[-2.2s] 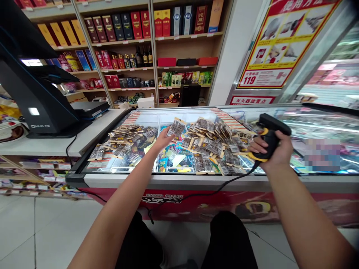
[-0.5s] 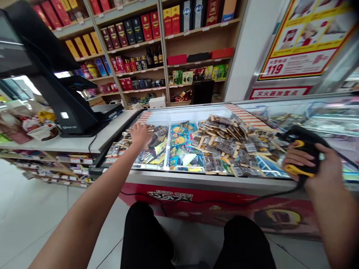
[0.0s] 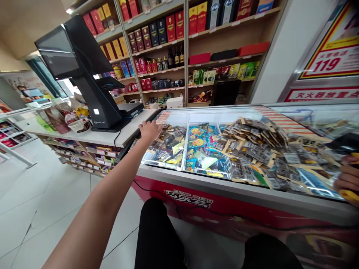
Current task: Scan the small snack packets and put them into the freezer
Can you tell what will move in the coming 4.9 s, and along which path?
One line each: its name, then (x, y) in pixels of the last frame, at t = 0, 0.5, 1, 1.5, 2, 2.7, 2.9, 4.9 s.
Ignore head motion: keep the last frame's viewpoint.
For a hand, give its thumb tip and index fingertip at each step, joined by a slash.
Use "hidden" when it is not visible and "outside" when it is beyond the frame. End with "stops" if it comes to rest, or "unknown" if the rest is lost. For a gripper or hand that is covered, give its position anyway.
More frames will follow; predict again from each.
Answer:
black and yellow barcode scanner: (350, 165) (325, 160) (302, 155) (244, 151) (288, 150) outside outside outside
small brown snack packet: hidden (192, 122) (195, 129) (192, 128) (216, 133) (273, 146) (274, 148) hidden
left hand: (159, 125)/(156, 125) (186, 124)/(195, 124) (190, 132)/(196, 130) (194, 131)/(190, 129) unknown

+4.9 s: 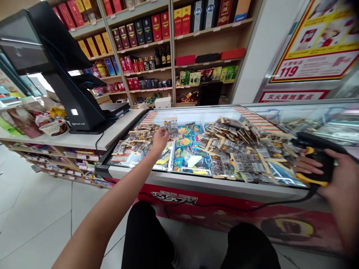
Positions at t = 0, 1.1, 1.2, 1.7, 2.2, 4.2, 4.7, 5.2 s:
black and yellow barcode scanner: (317, 158) (227, 157) (227, 157) (319, 154) (310, 158) (302, 153) (211, 145) (225, 145)
small brown snack packet: (171, 128) (188, 134) (189, 134) (195, 137) (202, 139) hidden hidden hidden
left hand: (169, 131)/(169, 131) (185, 135)/(184, 134) unknown
right hand: (317, 144)/(309, 152) (215, 147)/(218, 154) (216, 147)/(219, 155) (315, 145)/(307, 149) (308, 151)/(304, 152) (299, 144)/(291, 149) (203, 137)/(205, 144) (219, 137)/(216, 142)

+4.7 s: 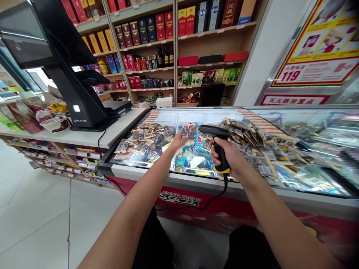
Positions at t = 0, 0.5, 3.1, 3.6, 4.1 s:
black and yellow barcode scanner: (219, 146) (234, 146) hidden (308, 160) (220, 153)
left hand: (191, 138)/(190, 129) (190, 136)/(187, 129) (180, 133)/(180, 126) unknown
right hand: (211, 138)/(212, 145) (228, 138)/(224, 143) unknown

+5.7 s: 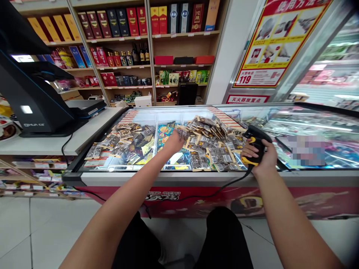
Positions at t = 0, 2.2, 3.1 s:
black and yellow barcode scanner: (256, 144) (224, 138) (188, 147)
left hand: (183, 139)/(177, 132) (160, 129)/(156, 124) (160, 130)/(159, 127)
right hand: (259, 138)/(253, 141) (215, 134)/(215, 137) (180, 141)/(184, 148)

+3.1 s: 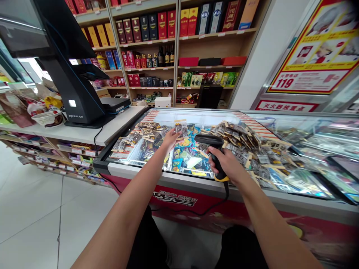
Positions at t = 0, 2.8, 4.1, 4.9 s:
black and yellow barcode scanner: (214, 154) (300, 170) (207, 161) (301, 167)
small brown snack packet: hidden (177, 134) (183, 143) (189, 153)
left hand: (181, 132)/(180, 128) (174, 128)/(174, 128) (181, 138)/(181, 136) (185, 159)/(188, 152)
right hand: (206, 146)/(209, 153) (295, 160)/(291, 165) (199, 155)/(202, 161) (295, 160)/(286, 162)

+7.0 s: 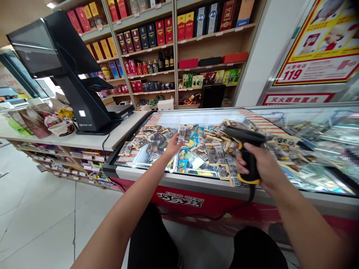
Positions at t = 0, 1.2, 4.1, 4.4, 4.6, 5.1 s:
black and yellow barcode scanner: (247, 152) (285, 149) (213, 158) (219, 157) (247, 151) (295, 158)
small brown snack packet: hidden hidden (184, 134) (184, 134) (185, 134) (207, 138)
right hand: (242, 145)/(238, 149) (283, 142)/(274, 144) (202, 151)/(207, 158) (210, 150)/(213, 156) (241, 144)/(236, 148) (291, 150)/(282, 153)

